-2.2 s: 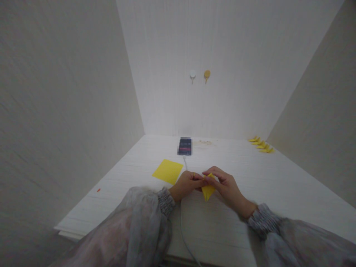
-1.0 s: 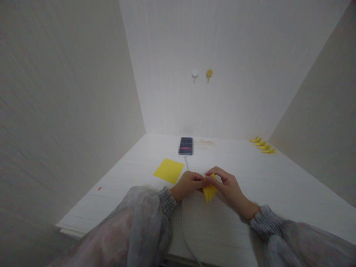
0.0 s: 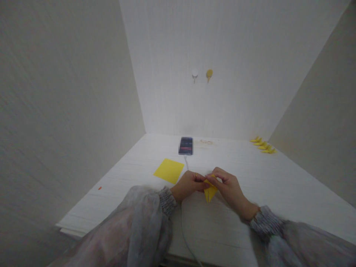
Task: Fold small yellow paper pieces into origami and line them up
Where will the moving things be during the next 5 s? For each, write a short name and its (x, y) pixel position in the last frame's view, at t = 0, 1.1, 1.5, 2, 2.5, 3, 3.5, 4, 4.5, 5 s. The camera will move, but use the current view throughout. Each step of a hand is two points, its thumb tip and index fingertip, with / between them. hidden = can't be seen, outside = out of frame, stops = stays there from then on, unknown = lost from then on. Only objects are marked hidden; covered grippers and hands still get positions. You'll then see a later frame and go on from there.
folded yellow origami paper: (210, 190) (204, 177) (204, 177) (204, 180) (205, 178) (205, 178) (204, 176) (202, 173) stops
left hand: (211, 186)/(212, 186) (205, 174)/(204, 174) (206, 175)/(205, 176) (207, 177)/(206, 178) (207, 174)/(210, 176) (209, 179)/(211, 176) (209, 180)/(208, 174) (204, 172)/(201, 170) stops
right hand: (209, 177)/(207, 182) (213, 173)/(208, 178) (211, 176)/(206, 177) (208, 179)/(207, 180) (209, 176)/(208, 179) (209, 176)/(208, 178) (208, 176)/(209, 171) (206, 177)/(202, 185) (204, 178)/(202, 186) (203, 180)/(200, 189)

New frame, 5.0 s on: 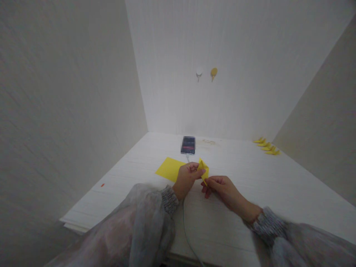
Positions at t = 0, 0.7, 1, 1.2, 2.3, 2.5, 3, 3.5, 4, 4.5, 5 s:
folded yellow origami paper: (204, 171) (208, 183) (208, 185) stops
left hand: (206, 170)/(204, 170) (210, 180)/(211, 181) (212, 182)/(211, 183) (212, 183)/(210, 184) (213, 187)/(210, 187) (213, 188)/(210, 188) (212, 187)/(210, 186) (213, 187)/(210, 185) (213, 190)/(211, 188) (212, 190)/(210, 188) (210, 186)/(208, 185)
right hand: (205, 179)/(202, 187) (213, 173)/(210, 171) (211, 174)/(207, 178) (212, 175)/(208, 178) (212, 176)/(209, 180) (215, 174)/(211, 178) (212, 176)/(210, 183) (211, 175)/(209, 181) (216, 174)/(209, 174) (214, 176)/(210, 179) (213, 176)/(214, 180)

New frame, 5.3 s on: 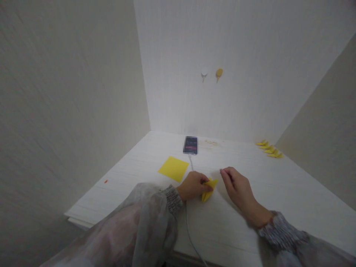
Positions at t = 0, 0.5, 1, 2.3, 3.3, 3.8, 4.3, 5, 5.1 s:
folded yellow origami paper: (209, 190) (209, 190) (209, 183) (208, 178) (212, 185) (212, 187) (213, 182) stops
left hand: (213, 188)/(210, 187) (213, 189)/(211, 188) (213, 182)/(211, 181) (213, 179)/(206, 170) (215, 185)/(206, 173) (215, 188)/(208, 175) (216, 185)/(207, 173) (216, 182)/(207, 171) (218, 187)/(208, 172)
right hand: (221, 174)/(221, 179) (213, 180)/(215, 187) (214, 178)/(213, 182) (212, 178)/(214, 176) (213, 176)/(215, 181) (215, 174)/(217, 183) unknown

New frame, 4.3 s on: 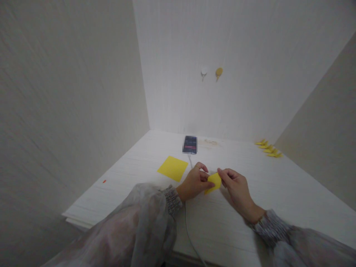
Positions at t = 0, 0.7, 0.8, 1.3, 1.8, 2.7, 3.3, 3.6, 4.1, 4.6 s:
folded yellow origami paper: (214, 182) (214, 183) (214, 183) (220, 183) (222, 183) (215, 182) (220, 186) (219, 190) stops
left hand: (217, 185)/(207, 173) (217, 182)/(207, 171) (218, 187)/(208, 172) (221, 195)/(213, 178) (222, 196)/(215, 178) (220, 185)/(208, 170) (219, 186)/(212, 177) (216, 189)/(217, 188) stops

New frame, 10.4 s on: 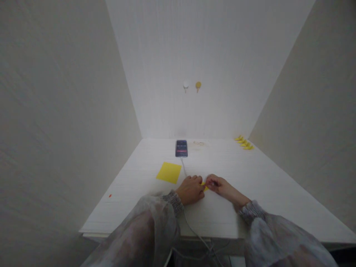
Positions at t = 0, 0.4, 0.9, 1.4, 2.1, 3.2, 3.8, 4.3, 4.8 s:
right hand: (209, 185)/(207, 186) (209, 195)/(203, 193) (208, 189)/(205, 189) (207, 194)/(206, 197) (206, 194)/(205, 197) (212, 193)/(207, 189) (208, 193)/(204, 193) stops

